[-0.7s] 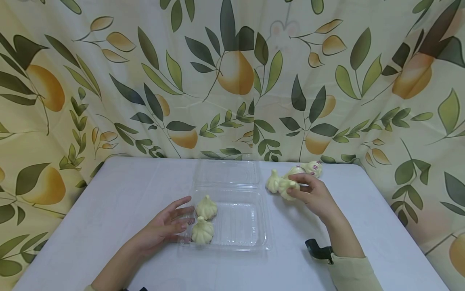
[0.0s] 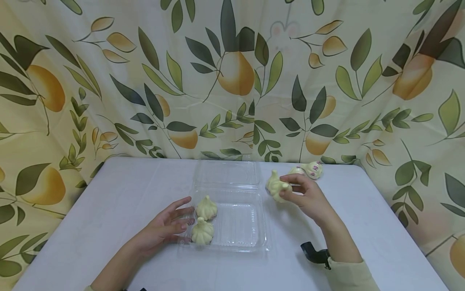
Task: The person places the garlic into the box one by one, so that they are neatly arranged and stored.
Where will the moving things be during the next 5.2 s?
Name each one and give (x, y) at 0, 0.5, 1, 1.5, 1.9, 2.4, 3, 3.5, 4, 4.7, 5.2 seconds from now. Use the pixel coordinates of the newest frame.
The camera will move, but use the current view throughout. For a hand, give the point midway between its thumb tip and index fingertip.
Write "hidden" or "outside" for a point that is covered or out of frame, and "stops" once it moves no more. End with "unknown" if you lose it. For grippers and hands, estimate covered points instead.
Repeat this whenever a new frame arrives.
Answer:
white garlic bulb: (281, 191) (274, 192) (271, 194) (266, 197) (260, 200) (250, 206) (239, 216) (232, 224) (225, 231) stops
right hand: (287, 186) (282, 187) (277, 188) (272, 192) (266, 196) (255, 203) (243, 215) (235, 222) (229, 230) stops

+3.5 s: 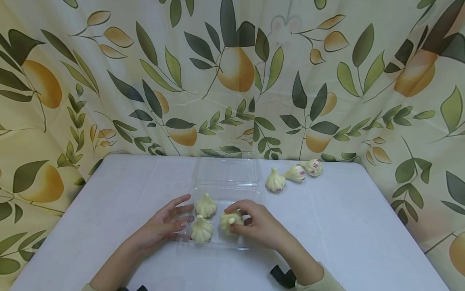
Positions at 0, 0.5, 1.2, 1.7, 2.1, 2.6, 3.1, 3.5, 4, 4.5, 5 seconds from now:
white garlic bulb: (232, 222) (225, 229) stops
right hand: (235, 220) (229, 228) (227, 230) (227, 229) (230, 223) (241, 210) (251, 201) (260, 193) (269, 186) (276, 182) (282, 178)

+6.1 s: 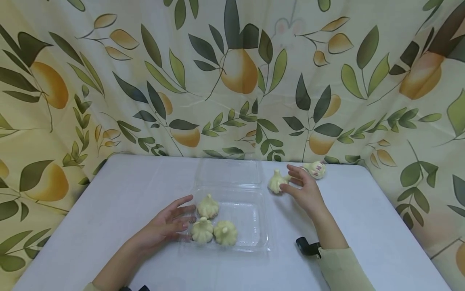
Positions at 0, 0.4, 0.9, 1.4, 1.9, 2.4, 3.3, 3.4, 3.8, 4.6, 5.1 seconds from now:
white garlic bulb: (277, 184) (277, 184) (277, 184) (277, 182) (277, 183) (279, 180) (277, 178) (277, 178) (274, 178) (258, 182) (251, 186)
right hand: (291, 175) (288, 174) (284, 174) (282, 177) (282, 180) (282, 178) (281, 176) (280, 176) (277, 176) (260, 181) (253, 185)

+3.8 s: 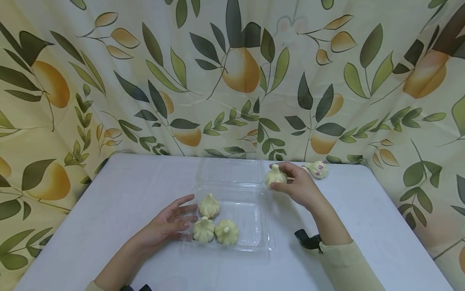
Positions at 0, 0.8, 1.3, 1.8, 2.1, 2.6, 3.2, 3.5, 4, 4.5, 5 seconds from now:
white garlic bulb: (275, 178) (260, 182) (252, 186) (246, 191) (243, 193) (235, 200) (231, 208) stops
right hand: (279, 176) (262, 181) (254, 185) (248, 190) (245, 193) (238, 201) (235, 209) (235, 209) (237, 206) (246, 195) (268, 176)

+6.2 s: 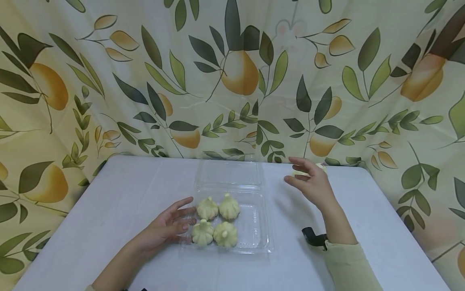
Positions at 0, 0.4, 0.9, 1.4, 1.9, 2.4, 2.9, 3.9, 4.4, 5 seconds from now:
garlic bulb with purple marks: (298, 177) (298, 177) (298, 177) (298, 177) (298, 177) (295, 176) (293, 177) (291, 177) (287, 177) (282, 178)
right hand: (294, 168) (302, 167) (307, 169) (308, 171) (305, 171) (299, 173) (299, 176) (294, 176) (290, 175) (285, 176)

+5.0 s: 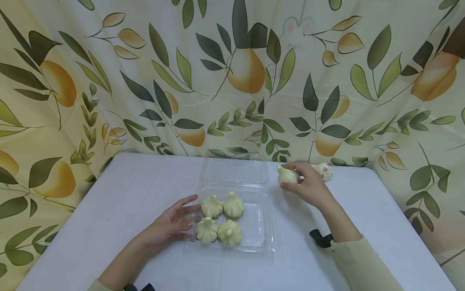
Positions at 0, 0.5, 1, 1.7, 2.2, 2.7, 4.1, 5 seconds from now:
garlic bulb with purple marks: (288, 177) (280, 181) (273, 187) (262, 196) (258, 200) (254, 205) (253, 210) (253, 210)
right hand: (290, 176) (282, 180) (275, 186) (266, 195) (261, 199) (257, 203) (260, 198) (291, 178)

